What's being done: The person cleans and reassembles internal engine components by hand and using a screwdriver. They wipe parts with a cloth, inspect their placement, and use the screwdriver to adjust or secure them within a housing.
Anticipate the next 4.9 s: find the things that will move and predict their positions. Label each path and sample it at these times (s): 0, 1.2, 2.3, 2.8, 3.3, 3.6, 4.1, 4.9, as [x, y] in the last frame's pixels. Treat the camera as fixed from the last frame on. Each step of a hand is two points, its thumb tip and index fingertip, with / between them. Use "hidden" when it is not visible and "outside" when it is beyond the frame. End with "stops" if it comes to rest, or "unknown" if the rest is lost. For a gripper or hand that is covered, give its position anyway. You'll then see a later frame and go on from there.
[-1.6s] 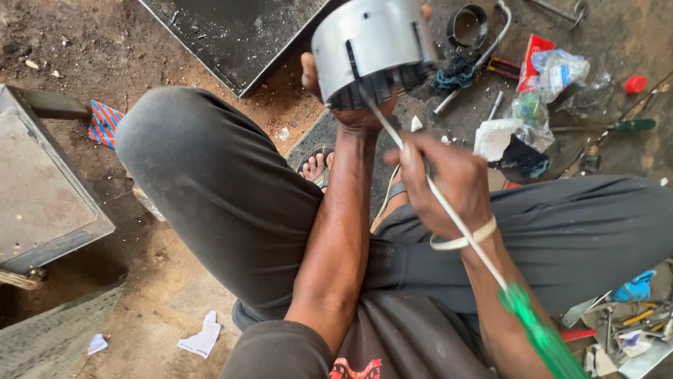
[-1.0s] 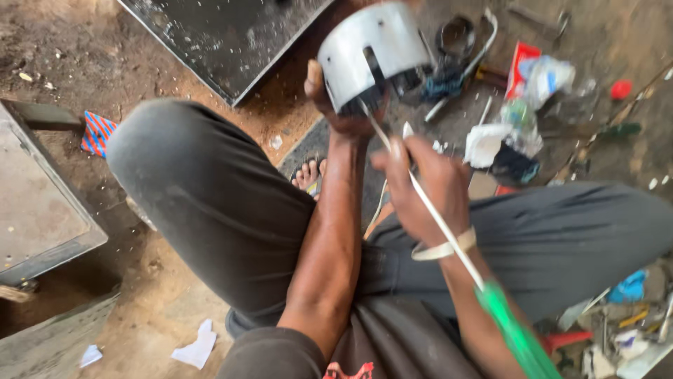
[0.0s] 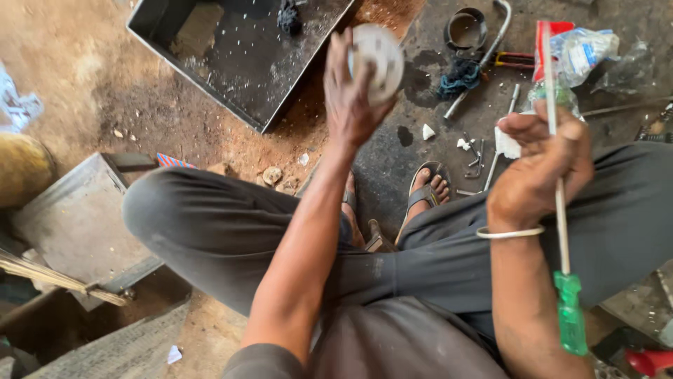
silver slotted clutch housing: [375, 63] [351, 65] [344, 81] [345, 90] [349, 93] [320, 84] [321, 81] [388, 36]
long green-handled screwdriver: [559, 195] [542, 227] [446, 292] [445, 296] [429, 290] [437, 289] [450, 284] outside
left hand: [396, 100]/[369, 73] [273, 76]/[342, 18] [274, 106]/[315, 64] [282, 109]/[313, 68] [297, 106]/[329, 68] [301, 97]/[339, 57] [283, 89]/[322, 45] [324, 81]/[359, 35]
right hand: [574, 133]/[541, 113] [529, 167]/[498, 165] [389, 216]/[390, 206] [381, 214]/[384, 206] [368, 197]/[373, 193] [374, 202]/[375, 198] [391, 196]/[386, 187] outside/[665, 159]

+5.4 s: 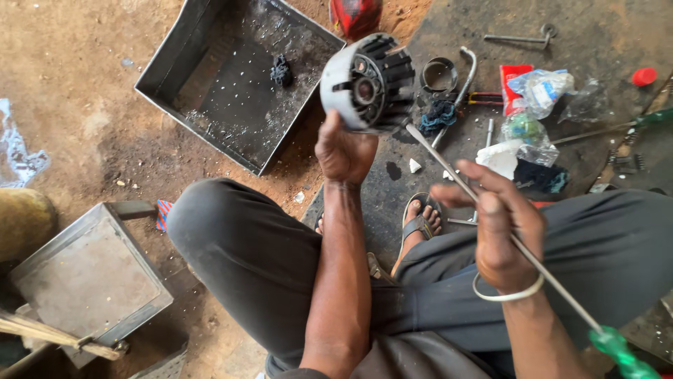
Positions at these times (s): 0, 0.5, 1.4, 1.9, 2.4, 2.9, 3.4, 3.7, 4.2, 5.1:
silver slotted clutch housing: [368, 85] [358, 105] [356, 128] [362, 134] [378, 120] [390, 122] [396, 119] [397, 119] [391, 124] [393, 111]
long green-handled screwdriver: [536, 263] [502, 275] [468, 288] [466, 291] [479, 276] [478, 279] [487, 268] [488, 270] [537, 265] [506, 271]
left hand: [329, 115]/[350, 80] [302, 118]/[341, 84] [294, 141]/[345, 98] [298, 143]/[360, 92] [309, 129]/[359, 89] [328, 128]/[373, 116] [335, 114]/[367, 104] [339, 116]/[374, 98] [341, 119]/[375, 102] [333, 111]/[366, 92]
right hand: [486, 195]/[462, 179] [441, 206]/[427, 186] [411, 220]/[402, 215] [403, 213]/[394, 211] [430, 201]/[422, 199] [421, 194]/[417, 193] [421, 185]/[416, 190] [422, 186]/[418, 192] [433, 185]/[435, 196] [428, 180]/[420, 188]

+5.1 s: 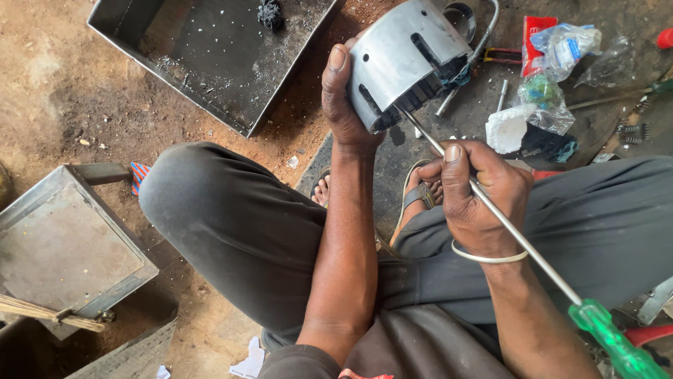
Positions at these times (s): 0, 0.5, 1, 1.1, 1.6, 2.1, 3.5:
silver slotted clutch housing: [408, 63] [410, 73] [357, 58] [350, 59] [341, 65] [354, 75] [371, 88]
long green-handled screwdriver: [529, 249] [519, 248] [532, 280] [543, 260] [515, 261] [461, 266] [567, 229]
left hand: [338, 60]/[377, 37] [348, 59]/[376, 56] [286, 58]/[327, 25] [281, 67]/[324, 28] [273, 74]/[328, 26] [279, 95]/[327, 47] [294, 90]/[357, 38]
right hand: [448, 147]/[436, 156] [432, 139]/[426, 147] [491, 181]/[481, 164] [504, 170]/[492, 159] [462, 196]/[443, 185] [403, 182]/[390, 174] [425, 138]/[416, 161]

